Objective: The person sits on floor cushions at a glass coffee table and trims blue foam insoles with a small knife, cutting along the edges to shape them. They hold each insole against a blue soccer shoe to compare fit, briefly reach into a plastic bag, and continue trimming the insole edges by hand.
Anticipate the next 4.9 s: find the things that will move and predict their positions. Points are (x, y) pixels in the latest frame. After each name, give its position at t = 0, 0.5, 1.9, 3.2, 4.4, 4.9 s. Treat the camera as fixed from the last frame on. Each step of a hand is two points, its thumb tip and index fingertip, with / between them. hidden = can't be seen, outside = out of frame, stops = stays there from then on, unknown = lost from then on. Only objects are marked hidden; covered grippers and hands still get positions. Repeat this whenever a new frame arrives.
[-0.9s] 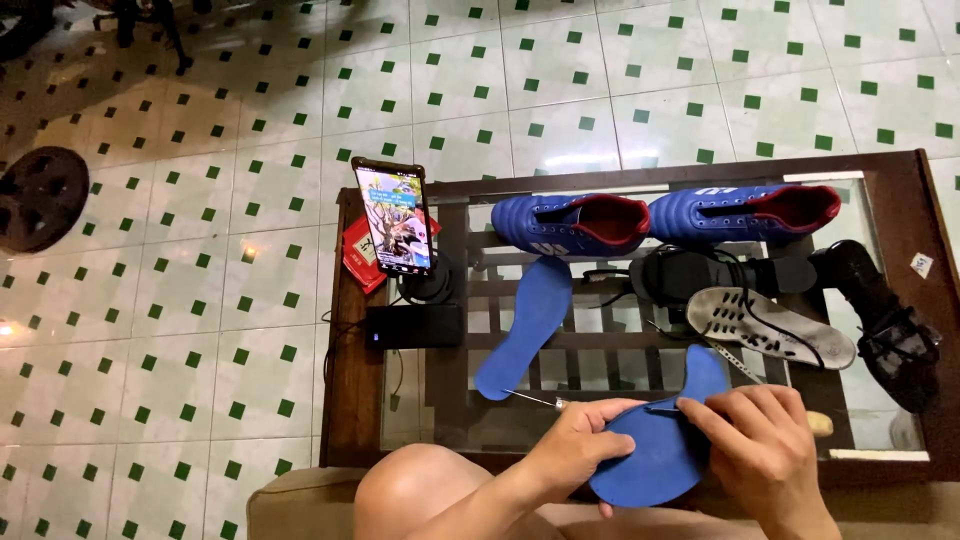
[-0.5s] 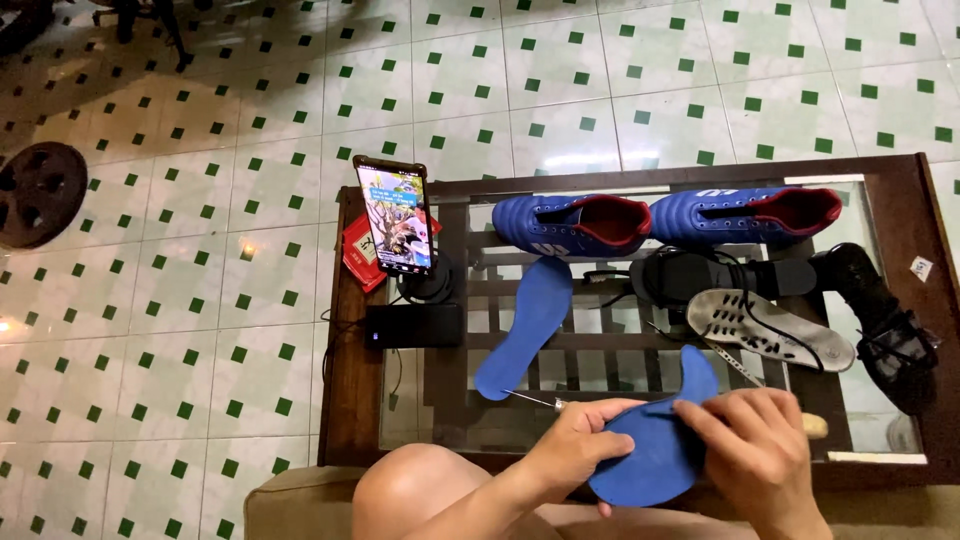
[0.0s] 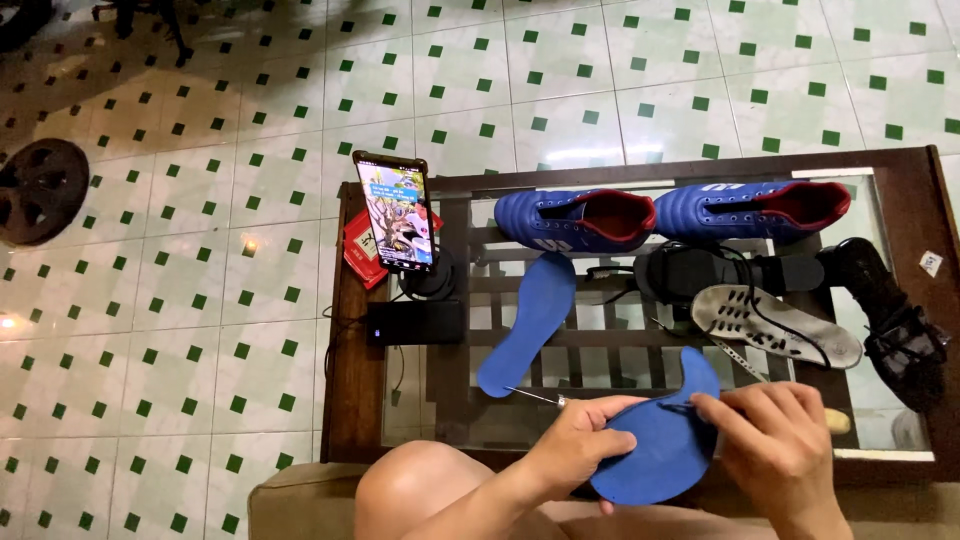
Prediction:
thin metal tool with wooden handle: (750, 414) (737, 424) (729, 420) (742, 408) (728, 418) (737, 412)
right hand: (728, 420)/(698, 401) (718, 426)/(688, 402) (709, 423)/(682, 400) (731, 414)/(699, 392) (715, 427)/(689, 402) (718, 424)/(691, 399)

